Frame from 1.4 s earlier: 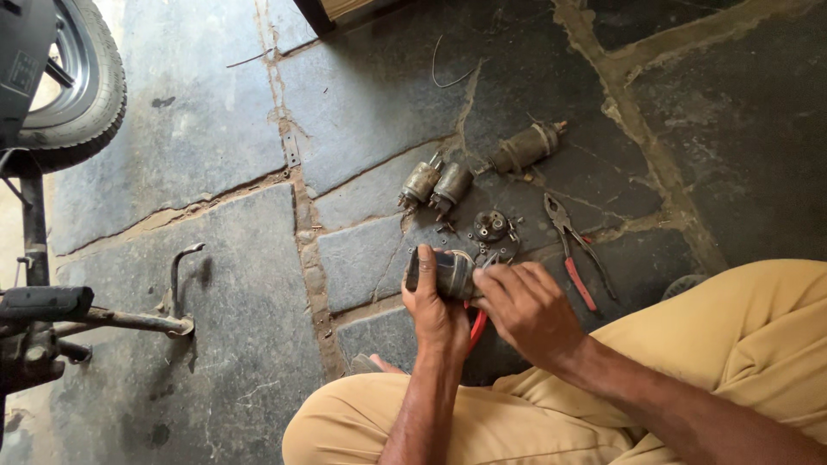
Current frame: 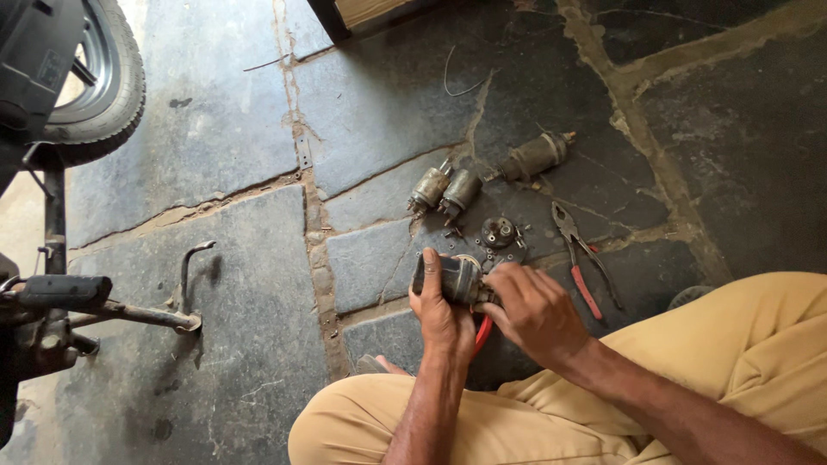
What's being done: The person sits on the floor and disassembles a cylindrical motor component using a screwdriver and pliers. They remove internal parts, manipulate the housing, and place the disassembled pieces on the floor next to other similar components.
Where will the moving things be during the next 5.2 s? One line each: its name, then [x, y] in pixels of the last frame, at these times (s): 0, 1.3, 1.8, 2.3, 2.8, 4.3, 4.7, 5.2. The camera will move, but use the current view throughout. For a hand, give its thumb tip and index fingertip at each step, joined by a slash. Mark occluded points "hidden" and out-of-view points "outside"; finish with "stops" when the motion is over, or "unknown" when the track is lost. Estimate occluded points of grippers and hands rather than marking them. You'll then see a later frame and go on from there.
black cylindrical starter solenoid: [451, 279] [472, 261] [470, 254] [474, 238] [455, 288] [401, 271] [399, 273] [406, 264]
pliers with one bare handle: [575, 243] [575, 243] hidden hidden hidden [481, 346] [476, 357] [474, 343]
left hand: [426, 254]/[440, 263] [471, 241]/[449, 248] [478, 226]/[450, 243] [481, 226]/[453, 241] [460, 247]/[442, 252] [353, 257]/[386, 245] [351, 266]/[389, 236] [367, 251]/[397, 236]
right hand: [485, 310]/[489, 271] [517, 274]/[518, 262] [459, 283]/[463, 272] [423, 326]/[408, 310] [534, 284]/[531, 269] [533, 353]/[514, 382] [527, 356]/[499, 395] [513, 366]/[507, 382]

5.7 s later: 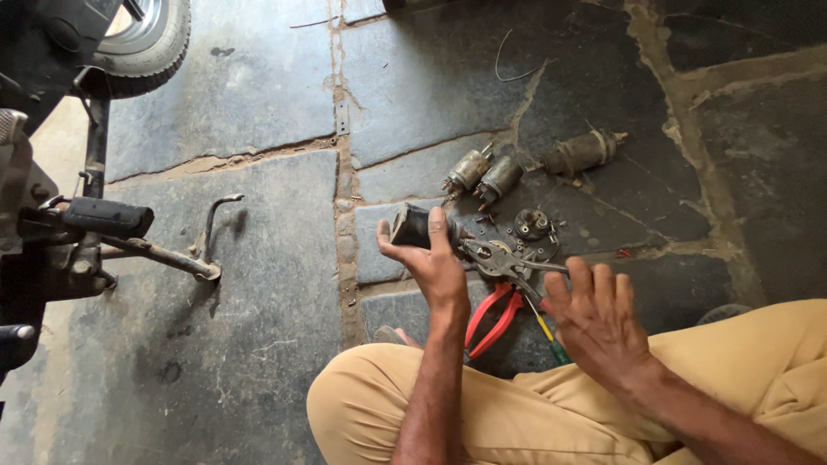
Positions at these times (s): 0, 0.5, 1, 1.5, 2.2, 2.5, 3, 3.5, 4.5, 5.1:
black cylindrical starter solenoid: [421, 229] [421, 241] [423, 249] [434, 241] [416, 242] [411, 246] [417, 250] [418, 233] [420, 238] [433, 253]
pliers with one bare handle: [517, 271] [493, 328] [497, 342] [496, 326] [491, 304] [484, 348] [491, 341] [499, 310] [516, 279] [526, 281]
left hand: [434, 214]/[391, 219] [384, 220]/[417, 216] [384, 234]/[424, 203] [412, 216]/[429, 209] [394, 217]/[412, 217] [377, 229]/[399, 215] [384, 236]/[412, 212] [432, 210]/[414, 212] [430, 222]/[429, 213] [444, 233]/[431, 232]
right hand: [549, 306]/[559, 286] [535, 358]/[501, 384] [545, 349]/[510, 397] [517, 360]/[515, 371] [525, 347]/[513, 333] [525, 377]/[497, 401] [532, 364]/[506, 395] [539, 349]/[534, 328] [553, 315]/[550, 293] [566, 318]/[561, 289]

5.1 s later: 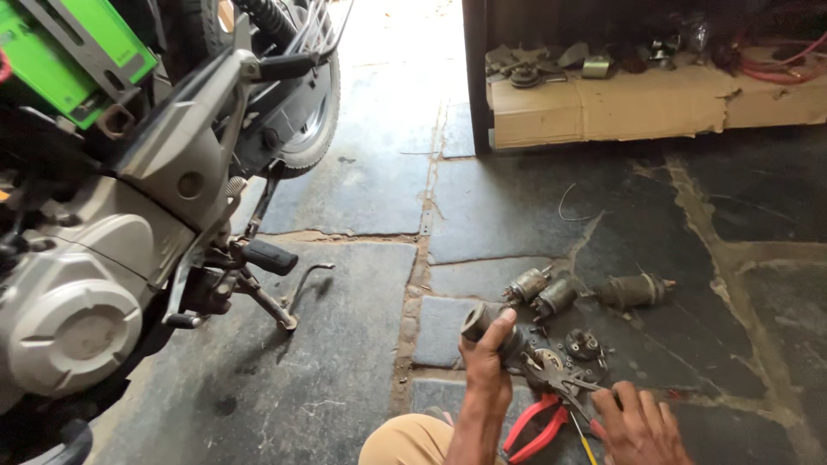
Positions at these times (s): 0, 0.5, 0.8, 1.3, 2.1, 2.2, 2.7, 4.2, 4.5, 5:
black cylindrical starter solenoid: [495, 332] [505, 333] [487, 332] [488, 333] [521, 332] [527, 331] [539, 340] [500, 334] [501, 326] [497, 321]
pliers with one bare handle: [569, 385] [566, 401] [563, 393] [586, 362] [623, 380] [624, 380] [661, 373] [615, 377] [632, 352] [643, 360]
left hand: [507, 316]/[495, 315] [506, 325]/[510, 304] [487, 310]/[490, 305] [493, 308]/[493, 311] [535, 320]/[509, 305] [551, 326]/[519, 306] [541, 329]/[526, 311] [466, 304]/[501, 310] [468, 302]/[501, 303] [459, 297]/[500, 295]
right hand: [607, 433]/[602, 401] [619, 455]/[606, 422] [602, 439]/[596, 407] [629, 422]/[623, 385] [657, 420]/[661, 397] [657, 421]/[664, 401] [578, 373]/[577, 349] [623, 407]/[634, 373] [628, 368]/[641, 356] [581, 414]/[609, 408]

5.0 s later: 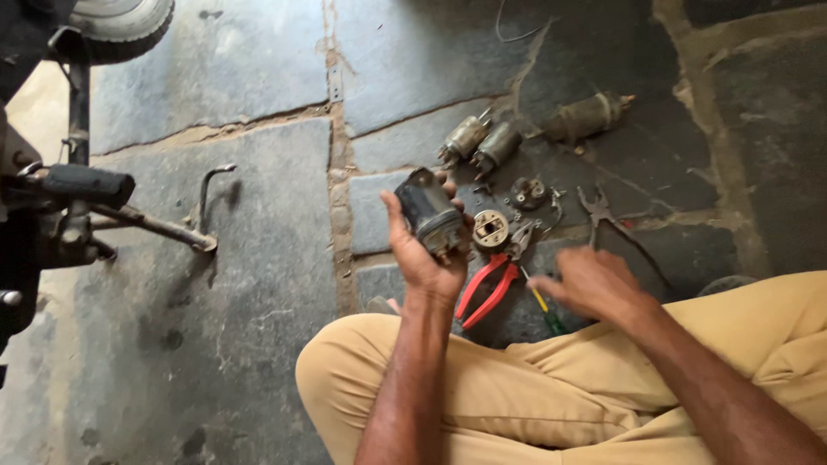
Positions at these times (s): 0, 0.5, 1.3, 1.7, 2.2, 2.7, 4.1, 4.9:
black cylindrical starter solenoid: [430, 214] [447, 210] [581, 232] [536, 239] [487, 212] [494, 216] [473, 216] [493, 262]
green and yellow screwdriver: [540, 301] [562, 243] [607, 226] [571, 240] [578, 221] [549, 243] [545, 234] [557, 266]
left hand: [376, 195]/[430, 180] [417, 192]/[437, 186] [565, 274]/[561, 209] [555, 272]/[541, 240] [533, 218]/[489, 206] [539, 222]/[488, 204] [507, 224]/[485, 207] [495, 268]/[525, 239]
right hand: [544, 284]/[574, 271] [555, 258]/[562, 260] [601, 226]/[578, 200] [540, 264]/[557, 201] [579, 251]/[573, 200] [563, 276]/[557, 230] [561, 260]/[556, 211] [585, 293]/[559, 251]

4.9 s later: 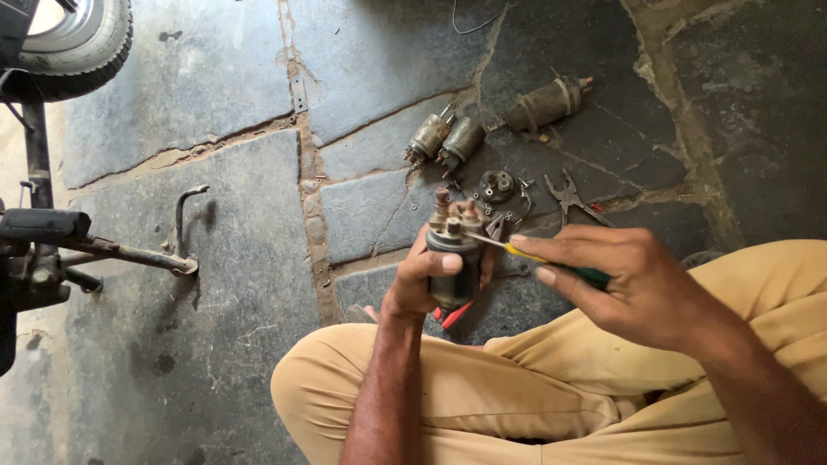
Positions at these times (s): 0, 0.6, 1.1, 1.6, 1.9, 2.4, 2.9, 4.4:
black cylindrical starter solenoid: [454, 254] [488, 257] [445, 215] [462, 221] [441, 226] [441, 221] [461, 222] [449, 227]
green and yellow screwdriver: [523, 252] [589, 143] [502, 236] [510, 236] [492, 202] [504, 231] [514, 241] [498, 230]
left hand: [453, 261]/[486, 228] [494, 237]/[506, 233] [491, 221]/[456, 195] [490, 225]/[460, 198] [462, 209]/[443, 203] [476, 223]/[442, 197] [495, 232]/[451, 199] [480, 226]/[449, 201]
right hand: [544, 277]/[514, 238] [579, 178]/[579, 142] [519, 266]/[501, 225] [527, 268]/[509, 232] [498, 233]/[492, 195] [517, 258]/[504, 220] [532, 273]/[515, 240] [512, 260]/[498, 219]

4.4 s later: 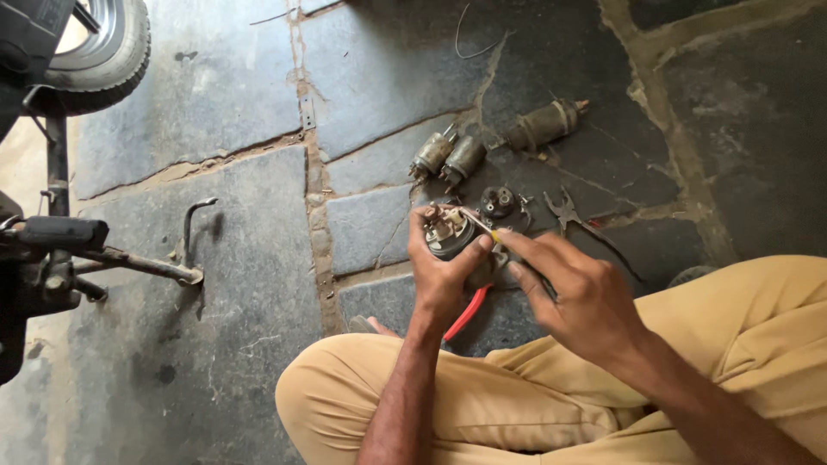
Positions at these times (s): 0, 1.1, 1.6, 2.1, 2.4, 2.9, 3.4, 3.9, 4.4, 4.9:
black cylindrical starter solenoid: [454, 238] [471, 267] [467, 264] [473, 277] [466, 258] [446, 222] [454, 227] [458, 230] [452, 232] [454, 225]
green and yellow screwdriver: [501, 240] [543, 265] [531, 264] [546, 270] [529, 232] [528, 233] [518, 256] [521, 264] [514, 261] [514, 257]
left hand: [484, 237]/[454, 212] [449, 237]/[498, 231] [442, 234]/[497, 232] [458, 243]/[508, 248] [454, 223]/[499, 234] [471, 233]/[456, 207] [493, 237]/[462, 207] [487, 246]/[461, 207] [482, 243]/[456, 211] [476, 233]/[441, 205]
right hand: [515, 269]/[502, 229] [559, 283]/[530, 249] [550, 284]/[525, 253] [567, 284]/[537, 259] [535, 250]/[528, 221] [537, 261]/[533, 220] [529, 280]/[517, 243] [541, 278]/[514, 258] [523, 279]/[511, 254] [519, 277]/[505, 242]

